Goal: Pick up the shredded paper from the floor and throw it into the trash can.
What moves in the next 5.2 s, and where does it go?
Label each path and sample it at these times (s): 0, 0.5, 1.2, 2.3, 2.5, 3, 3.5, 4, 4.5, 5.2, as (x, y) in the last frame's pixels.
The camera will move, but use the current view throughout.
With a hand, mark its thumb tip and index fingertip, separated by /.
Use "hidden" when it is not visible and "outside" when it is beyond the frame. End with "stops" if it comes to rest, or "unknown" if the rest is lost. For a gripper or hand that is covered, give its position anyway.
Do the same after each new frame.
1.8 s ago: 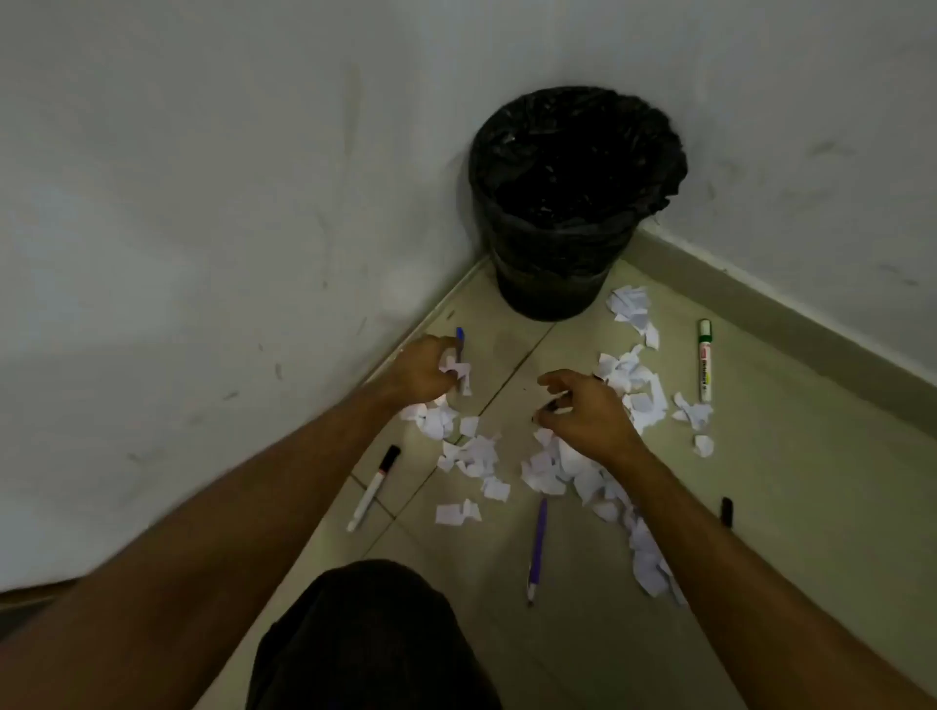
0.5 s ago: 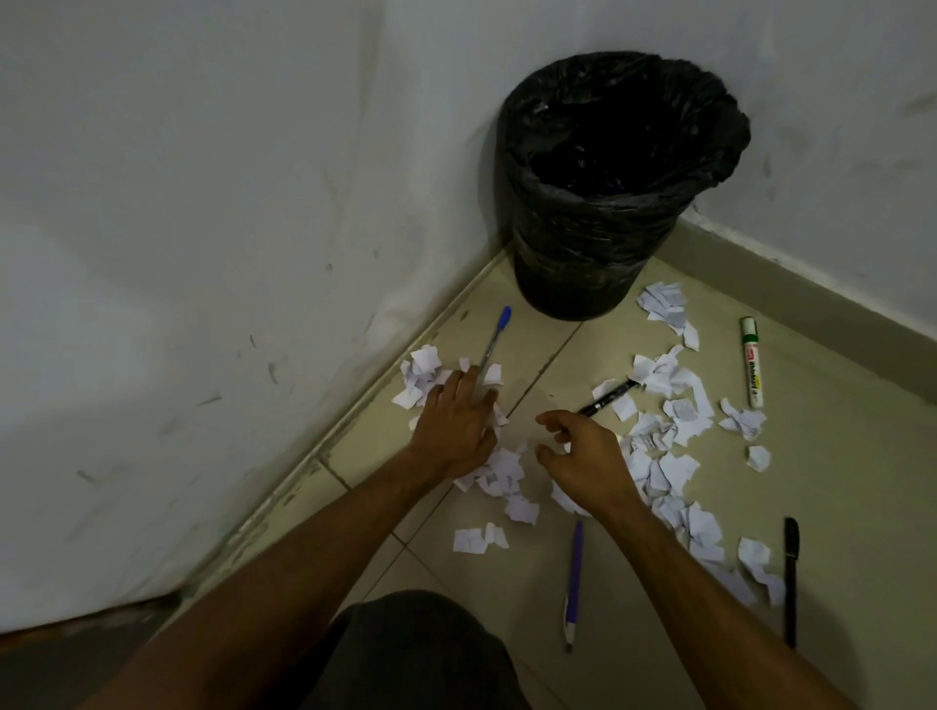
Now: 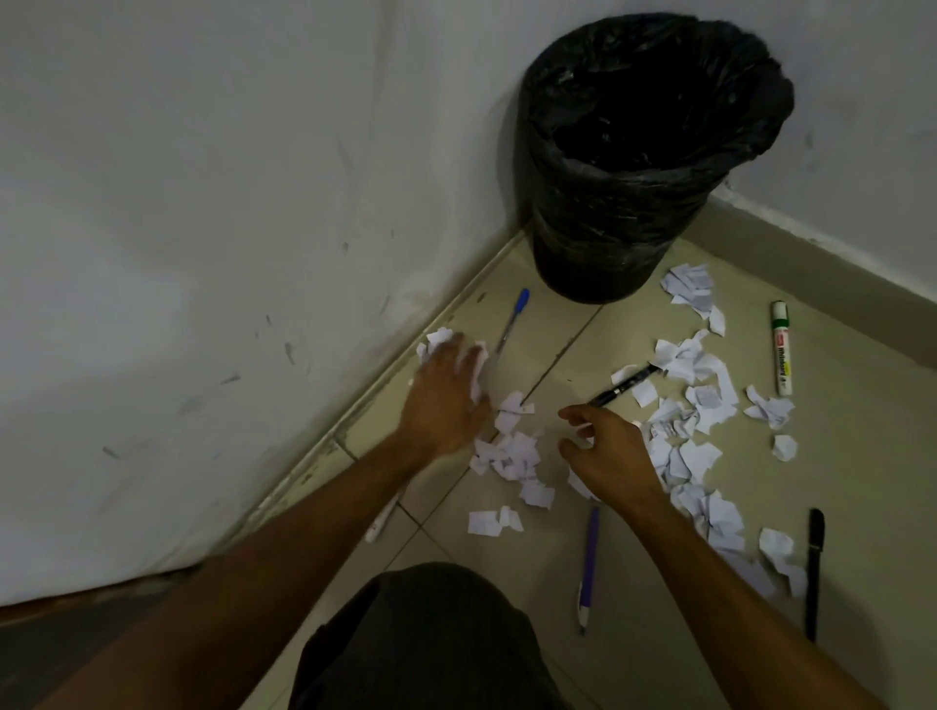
shredded white paper: (490, 425) (499, 448) (536, 459) (541, 367) (577, 263) (678, 68) (681, 96) (556, 456) stops
left hand: (484, 400)/(473, 354) (470, 442)/(465, 390) (517, 502)/(516, 413) (553, 361)/(543, 357) (594, 247)/(586, 253) (680, 61)/(659, 54) (653, 96)/(677, 17) (570, 146)/(596, 102) (557, 118)/(566, 55) (515, 269)/(539, 219)
right hand: (565, 441)/(563, 412) (539, 491)/(550, 438) (584, 479)/(599, 431) (553, 372)/(560, 358) (597, 262)/(607, 244) (689, 67)/(692, 42) (663, 141)/(699, 12) (618, 162)/(609, 175) (650, 113)/(637, 75) (597, 158)/(613, 152)

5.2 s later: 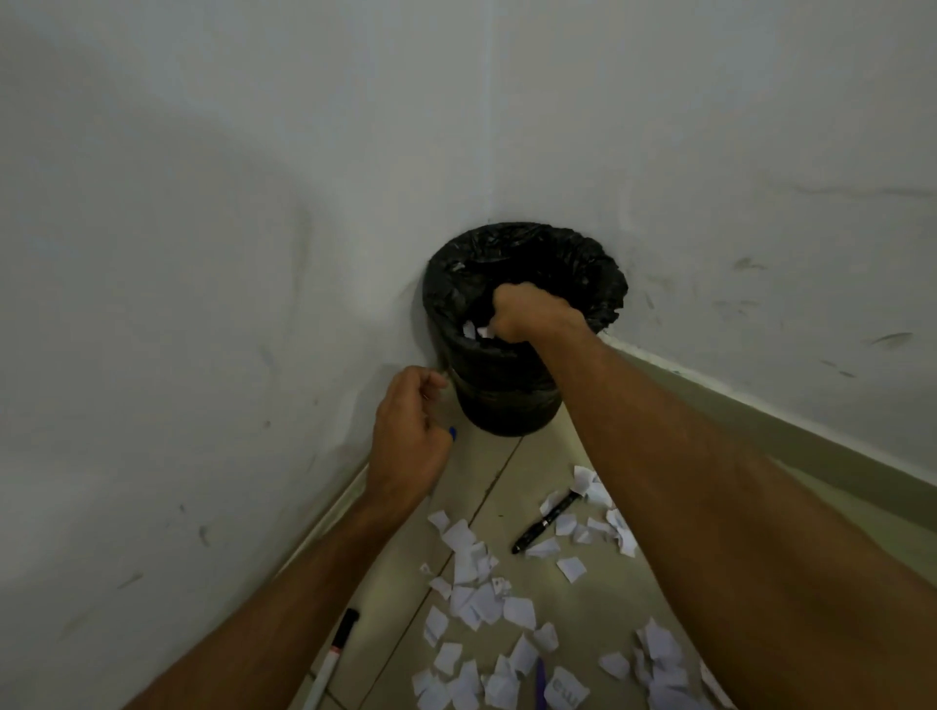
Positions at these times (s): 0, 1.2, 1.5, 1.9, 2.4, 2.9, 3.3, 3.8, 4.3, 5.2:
shredded white paper: (483, 603) (483, 603) (483, 612) (489, 635) (494, 627) (505, 623) (512, 620) (492, 615) (502, 543) (512, 338)
left hand: (427, 434)/(444, 390) (443, 471)/(454, 432) (451, 598)/(453, 533) (435, 597)/(442, 543) (395, 588)/(403, 542) (479, 703)/(471, 577) (496, 653)/(493, 569) (501, 646)/(497, 579) (503, 519)/(507, 507) (514, 309)/(508, 242)
right hand: (490, 333)/(504, 323) (603, 382)/(584, 367) (581, 589)/(601, 550) (579, 563)/(583, 532) (567, 604)/(575, 573) (538, 633)/(558, 575) (527, 653)/(550, 585) (493, 624)/(493, 591) (517, 520)/(513, 515) (522, 319)/(496, 283)

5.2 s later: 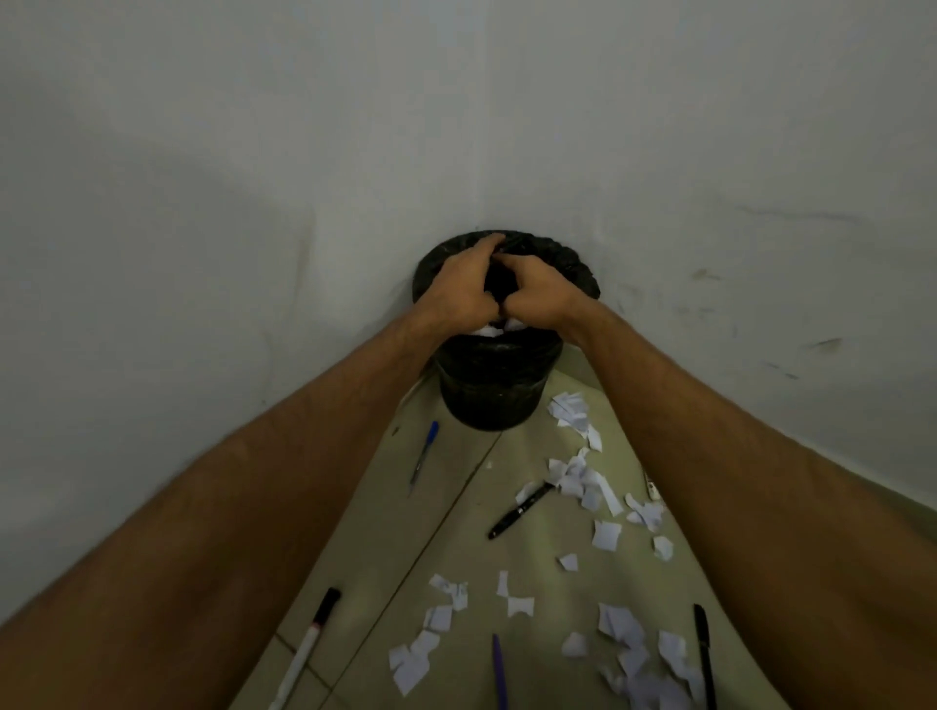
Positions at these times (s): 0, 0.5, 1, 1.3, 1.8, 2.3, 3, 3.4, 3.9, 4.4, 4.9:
shredded white paper: (495, 328) (495, 328) (621, 639) (578, 597) (585, 605) (581, 601) (577, 597) (529, 589) (516, 592) (533, 562) (518, 261)
slim black pen: (704, 659) (704, 659) (704, 659) (704, 659) (714, 677) (703, 660) stops
left hand: (497, 300)/(494, 239) (464, 555)/(466, 506) (454, 624)/(471, 575) (489, 604)/(495, 554) (475, 605)/(486, 559) (473, 594)/(480, 553) (468, 598)/(469, 545) (500, 612)/(503, 560) (516, 619)/(521, 554) (538, 573)/(549, 546) (523, 272)/(525, 255)
right hand: (504, 310)/(482, 276) (531, 549)/(533, 532) (587, 697)/(630, 655) (602, 666)/(613, 621) outside outside (618, 685)/(669, 650) (572, 600)/(581, 562) (534, 643)/(544, 561) (545, 566)/(543, 545) (526, 260)/(521, 243)

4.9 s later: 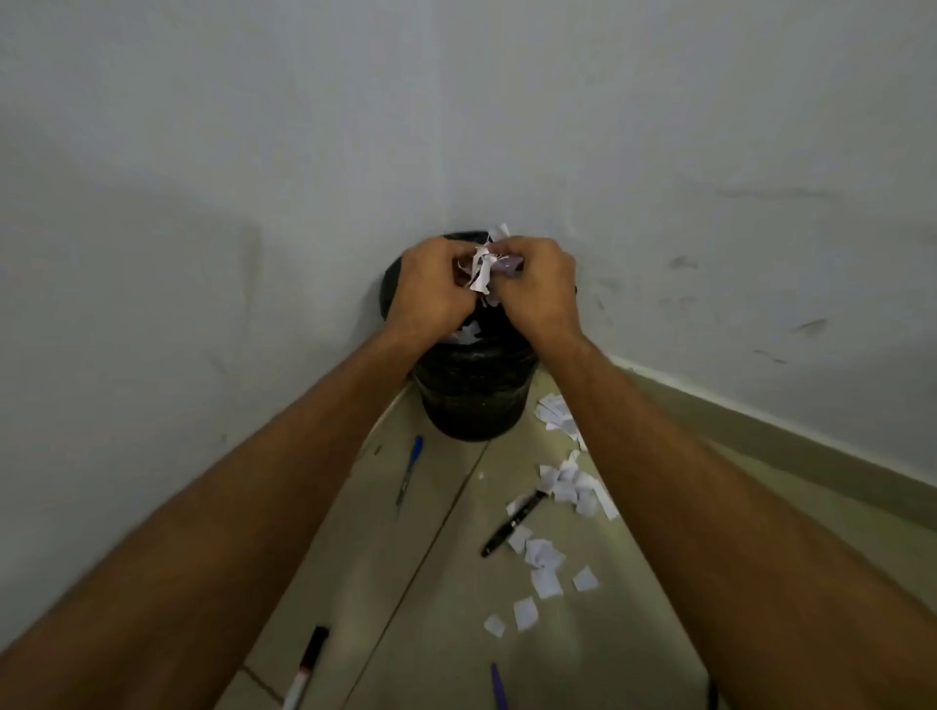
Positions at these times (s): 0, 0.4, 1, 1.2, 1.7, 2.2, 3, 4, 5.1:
shredded white paper: (488, 268) (570, 500) (570, 500) (570, 500) (553, 525) (566, 552) (556, 541) (538, 592) (548, 508)
black pen with silver trim: (512, 524) (512, 524) (517, 522) (506, 505) (466, 497) stops
left hand: (491, 280)/(492, 262) (488, 307)/(487, 269) (496, 554)/(491, 548) (473, 535)/(474, 534) (528, 557)/(537, 508) (512, 554)/(528, 519) (488, 569)/(504, 532) (511, 637)/(509, 542) (556, 514)/(563, 488)
right hand: (494, 267)/(487, 251) (497, 299)/(480, 288) (565, 572)/(558, 544) (559, 573)/(558, 546) (566, 548)/(558, 505) (612, 547)/(614, 531) (562, 484)/(566, 478) (562, 555)/(561, 521) (563, 515)/(560, 495)

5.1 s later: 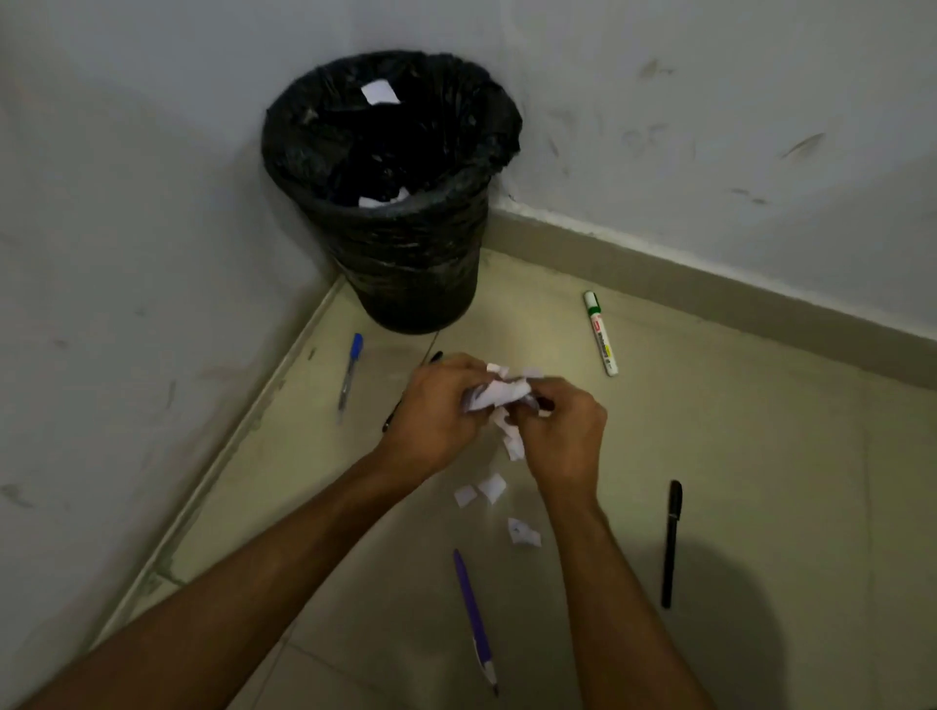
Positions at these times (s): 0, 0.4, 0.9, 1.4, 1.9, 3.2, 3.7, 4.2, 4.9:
shredded white paper: (501, 394) (409, 82) (420, 186) (512, 462) (508, 492) (413, 108) (403, 187) stops
left hand: (509, 399)/(517, 370) (409, 105)/(396, 114) (431, 163)/(408, 101) (509, 493)/(516, 450) (486, 504)/(489, 470) (427, 85)/(424, 83) (399, 153)/(393, 121) (398, 163)/(398, 105) (398, 113)/(408, 90)
right hand: (519, 399)/(515, 379) (430, 106)/(424, 104) (504, 152)/(491, 112) (518, 461)/(516, 448) (526, 514)/(534, 485) (433, 93)/(430, 106) (463, 140)/(447, 104) (478, 153)/(461, 131) (481, 127)/(484, 86)

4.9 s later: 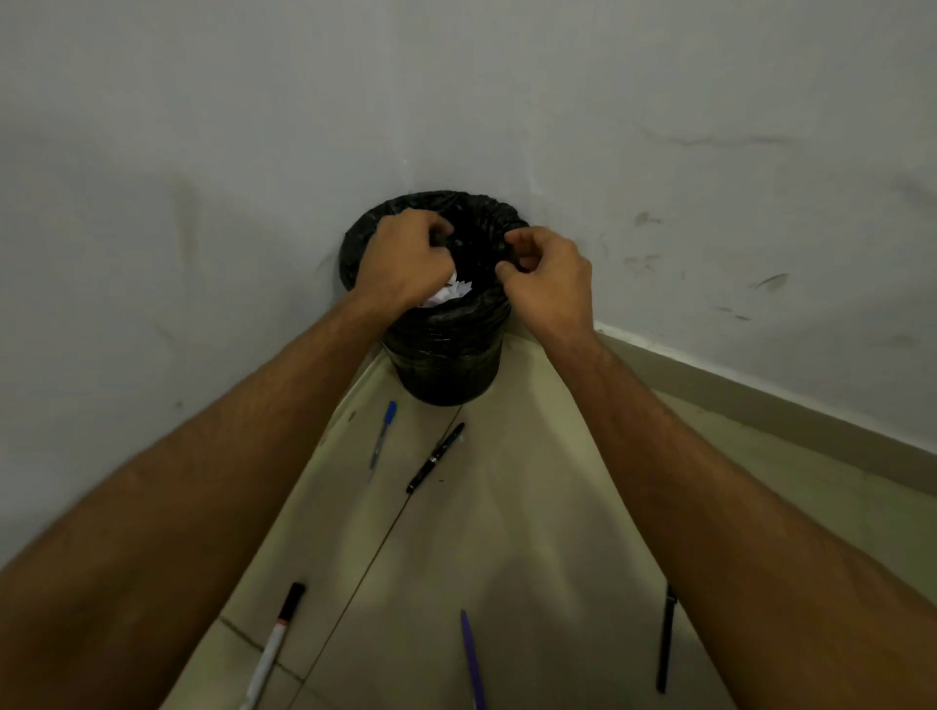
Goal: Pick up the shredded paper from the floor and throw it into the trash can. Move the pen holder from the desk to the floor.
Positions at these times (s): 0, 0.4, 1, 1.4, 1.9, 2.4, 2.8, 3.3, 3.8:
cream pen holder: hidden hidden hidden hidden hidden hidden hidden (890, 384) (550, 474)
left hand: (444, 248)/(453, 229) outside unknown
right hand: (504, 265)/(508, 234) outside unknown

